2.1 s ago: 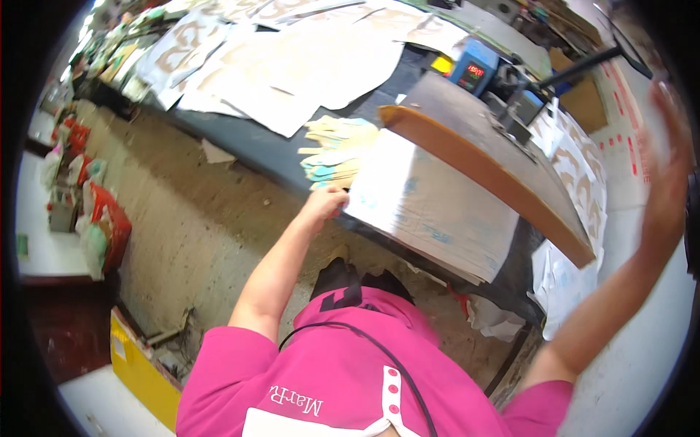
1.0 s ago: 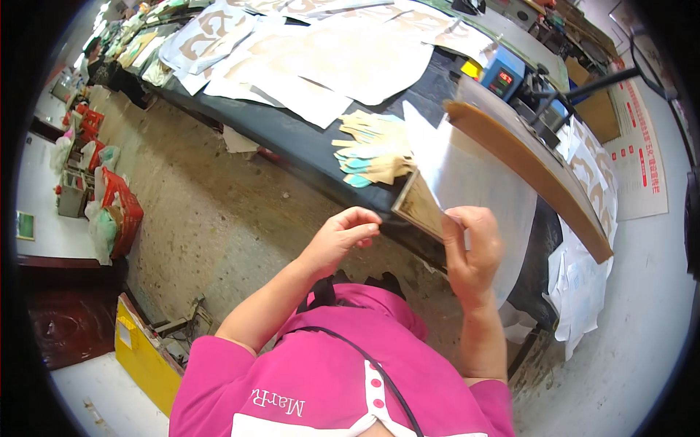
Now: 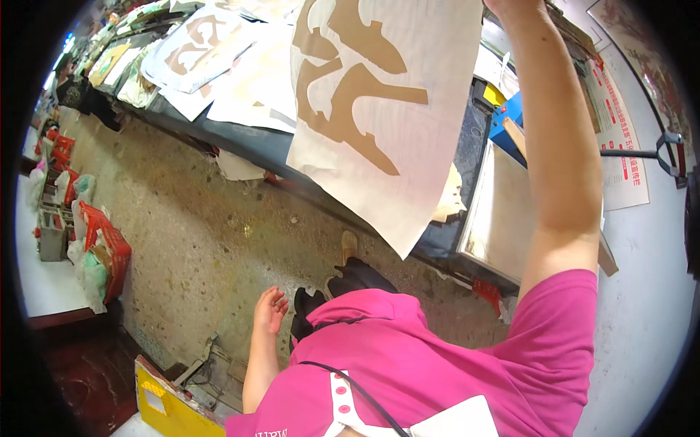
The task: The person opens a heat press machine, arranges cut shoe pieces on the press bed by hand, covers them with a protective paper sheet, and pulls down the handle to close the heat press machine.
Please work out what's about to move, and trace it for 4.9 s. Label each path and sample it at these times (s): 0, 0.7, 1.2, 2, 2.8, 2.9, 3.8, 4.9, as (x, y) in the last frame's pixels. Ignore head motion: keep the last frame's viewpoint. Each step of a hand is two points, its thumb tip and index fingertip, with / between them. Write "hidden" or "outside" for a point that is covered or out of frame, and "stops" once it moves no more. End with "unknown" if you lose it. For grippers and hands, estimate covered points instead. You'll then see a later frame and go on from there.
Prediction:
white paper sheet with tan shoe pieces stuck on: (377, 109) (431, 64) (441, 87) (460, 123) stops
tan shoe piece with teal patches: hidden hidden hidden hidden hidden hidden (441, 165) (456, 209)
left hand: (274, 290)/(275, 287) (273, 292)/(272, 290) (277, 273)/(275, 271) (270, 286)/(271, 286) (420, 185)/(419, 172) (420, 182)/(421, 168) (438, 161)/(442, 158) (463, 204)/(451, 202)
right hand: outside (487, 3)/(488, 3) (507, 53)/(515, 50) (398, 280)/(394, 276) (482, 312)/(480, 308) (483, 311)/(482, 307) (443, 266)/(444, 260) (470, 209)/(468, 206)

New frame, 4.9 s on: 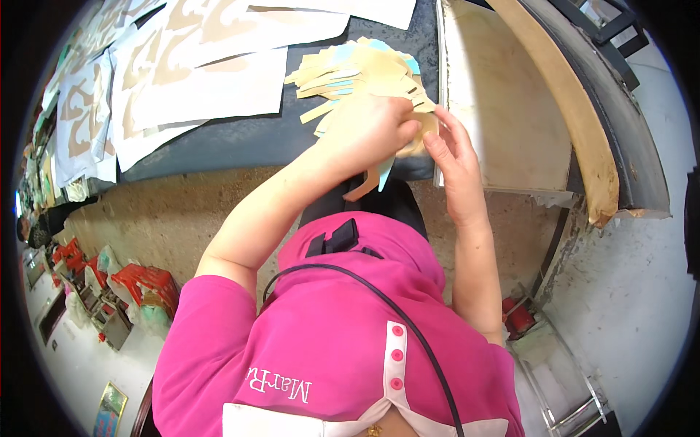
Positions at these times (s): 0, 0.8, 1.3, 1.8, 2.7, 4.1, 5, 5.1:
tan shoe piece with teal patches: (407, 140) (500, 93) (503, 77) (502, 68) stops
tan shoe piece with teal patches: hidden hidden hidden hidden (378, 124) (547, 105) (552, 90) (551, 89)
tan shoe piece with teal patches: hidden hidden hidden hidden (377, 124) (474, 181) (500, 212) (500, 211)
tan shoe piece with teal patches: hidden hidden hidden hidden (374, 128) (472, 184) (499, 215) (499, 213)
left hand: (419, 124)/(399, 123) (472, 83)/(453, 69) (327, 99)/(324, 92) (368, 63)/(371, 44) (357, 116)/(354, 110) (473, 195)/(473, 182) (499, 225)/(497, 212) (498, 225)/(496, 212)
right hand: (431, 133)/(434, 113) (524, 95)/(523, 87) (478, 95)/(478, 76) (476, 104)/(478, 83) (409, 124)/(395, 102) (561, 99)/(558, 97) (527, 80)/(525, 65) (525, 79)/(524, 64)

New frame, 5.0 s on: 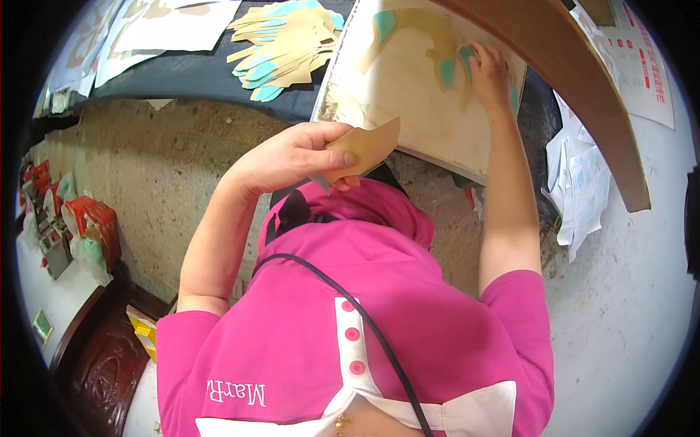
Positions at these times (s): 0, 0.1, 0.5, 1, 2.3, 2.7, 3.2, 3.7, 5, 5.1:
tan shoe piece with teal patches: (492, 60) (491, 60) (489, 58) (494, 55) (499, 77) stops
tan shoe piece with teal patches: (366, 146) (367, 146) (359, 147) (356, 150) (404, 143) (432, 126) (456, 142) (454, 130) (443, 91) (443, 91)
tan shoe piece with teal patches: (364, 150) (365, 149) (357, 150) (353, 153) (411, 148) (443, 140) (451, 167) (449, 163) (407, 134) (407, 135)
left hand: (356, 157)/(368, 151) (356, 158)/(367, 152) (352, 159)/(363, 155) (346, 159)/(361, 155) (382, 165)/(393, 148) (396, 105)/(403, 99) (426, 144)/(447, 122) (420, 106)/(449, 99) (379, 71)/(386, 54) (382, 107)/(394, 95)
right hand: (472, 58)/(473, 44) (470, 57)/(471, 43) (462, 43)/(461, 26) (477, 51)/(473, 31) (426, 147)/(423, 136) (459, 140)/(458, 132) (457, 169)/(462, 156) (452, 166)/(458, 147) (425, 148)/(430, 127) (414, 158)/(419, 136)

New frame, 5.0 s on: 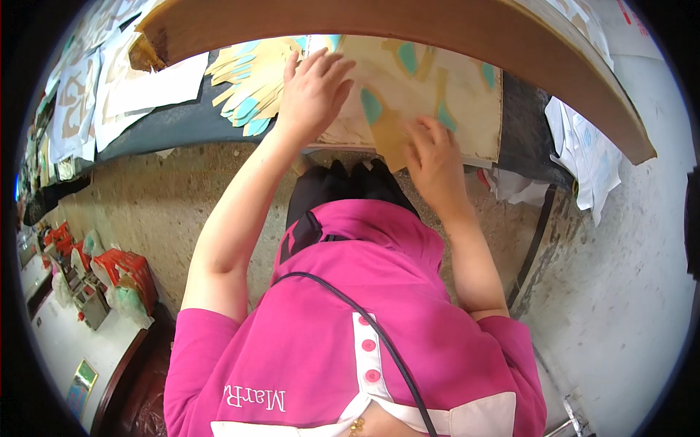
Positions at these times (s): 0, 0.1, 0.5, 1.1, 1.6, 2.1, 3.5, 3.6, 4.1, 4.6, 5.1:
tan shoe piece with teal patches: (390, 137) (391, 137) (395, 125) (390, 107) (387, 107) (390, 102) (407, 113) stops
torn white paper sheet with blue print: hidden hidden hidden hidden hidden hidden (605, 146) (608, 145) (607, 163) (611, 218) (563, 303)
left hand: (349, 82)/(350, 63) (361, 116)/(370, 101) (385, 117)/(385, 102) (382, 107)/(387, 87) (380, 104)/(381, 85) (379, 99)/(385, 80) (391, 185)/(391, 169) (390, 188)/(390, 173) (405, 198)/(404, 184) (441, 200)/(443, 184) (546, 273)/(573, 228)
right hand: (413, 146)/(412, 124) (405, 158)/(405, 135) (402, 142)/(405, 119) (391, 120)/(397, 96) (392, 119)/(394, 102) (390, 116)/(399, 96) (592, 171)/(589, 171) (594, 174)/(593, 174) (618, 196)/(624, 201) (621, 290)/(625, 285) (573, 374)/(580, 371)

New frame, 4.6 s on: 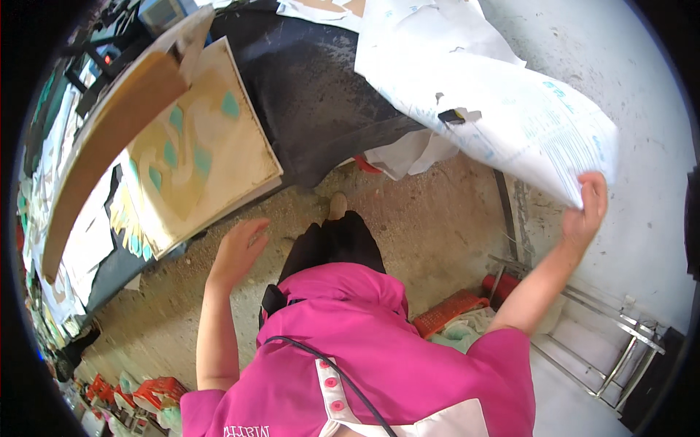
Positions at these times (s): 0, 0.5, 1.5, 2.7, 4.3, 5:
torn white paper sheet with blue print: (498, 109) (404, 296) (370, 198) (222, 264) (207, 178) (206, 178)
left hand: (264, 240)/(264, 224) (318, 278)/(333, 193) (243, 221)/(245, 185) (175, 304)/(172, 293) (118, 195)/(122, 193) (126, 204)/(123, 197)
right hand: (580, 187)/(583, 175) (530, 367)/(541, 360) (537, 242)/(553, 227) (351, 212)/(352, 184) (286, 59)/(289, 60) (288, 59)/(288, 58)

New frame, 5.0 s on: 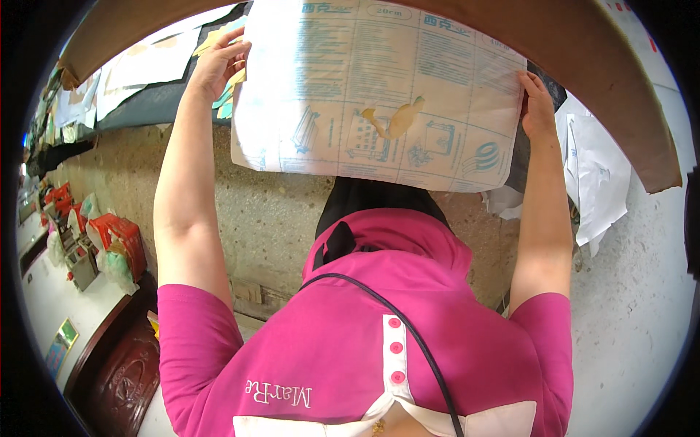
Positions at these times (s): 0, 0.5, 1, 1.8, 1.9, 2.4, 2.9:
torn white paper sheet with blue print: (374, 90) (383, 91) (385, 88) (391, 86) (389, 85) (392, 86) (399, 85)
left hand: (249, 40)/(247, 30) (256, 38)/(252, 26) (259, 38)/(253, 26) (265, 39)/(262, 32) (263, 35)/(258, 27) (256, 33)/(250, 28) (305, 86)/(309, 60)
right hand: (524, 71)/(520, 67) (524, 74)/(521, 72) (526, 72)/(523, 69) (533, 83)/(532, 78) (533, 81)/(533, 77) (532, 85)/(531, 83) (539, 85)/(538, 82)

